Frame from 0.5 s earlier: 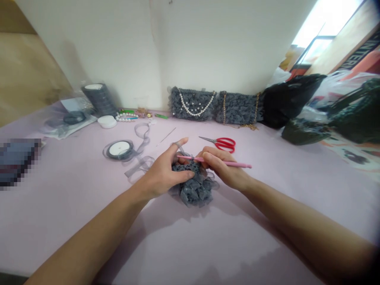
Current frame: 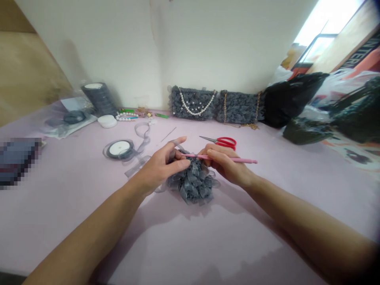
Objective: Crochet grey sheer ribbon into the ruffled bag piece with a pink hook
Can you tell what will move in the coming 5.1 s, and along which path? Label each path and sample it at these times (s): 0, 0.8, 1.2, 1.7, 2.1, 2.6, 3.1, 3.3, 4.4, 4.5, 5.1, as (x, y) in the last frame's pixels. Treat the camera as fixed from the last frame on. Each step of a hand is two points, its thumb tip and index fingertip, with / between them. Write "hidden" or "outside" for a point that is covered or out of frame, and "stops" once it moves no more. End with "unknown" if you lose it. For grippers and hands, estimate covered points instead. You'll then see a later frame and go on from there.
pink crochet hook: (220, 158) (224, 182) (208, 175) (222, 174) (227, 167) (217, 165) (210, 177) (211, 176) (218, 169) (213, 171) (219, 161)
grey ruffled ribbon crochet piece: (194, 180) (181, 154) (190, 173) (183, 178) (189, 188) (189, 183) (192, 188) (190, 193) (187, 201) (197, 200) (194, 181)
left hand: (191, 161)/(187, 139) (180, 160)/(188, 137) (193, 160)/(184, 142) (181, 164)/(185, 146) (186, 169)/(194, 155) (183, 155)/(186, 141) (200, 164)/(196, 149) (197, 164)/(194, 147) (188, 172)/(193, 164) (198, 174)/(199, 168) (187, 155)/(189, 154)
right hand: (205, 151)/(207, 166) (206, 165)/(202, 173) (196, 166)/(199, 172) (204, 167)/(193, 167) (203, 160)/(198, 169) (199, 156)/(209, 169) (198, 166)/(202, 173) (199, 169)/(202, 173) (201, 165)/(206, 178) (199, 163)/(205, 174) (200, 152)/(209, 166)

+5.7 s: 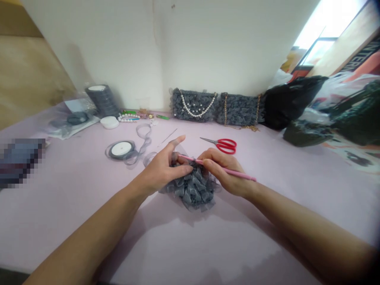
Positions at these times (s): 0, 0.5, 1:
pink crochet hook: (218, 167) (225, 167) (220, 178)
grey ruffled ribbon crochet piece: (192, 186) (190, 181) (188, 167)
left hand: (195, 167)/(185, 136) (187, 170)/(179, 135) (184, 164)/(180, 129)

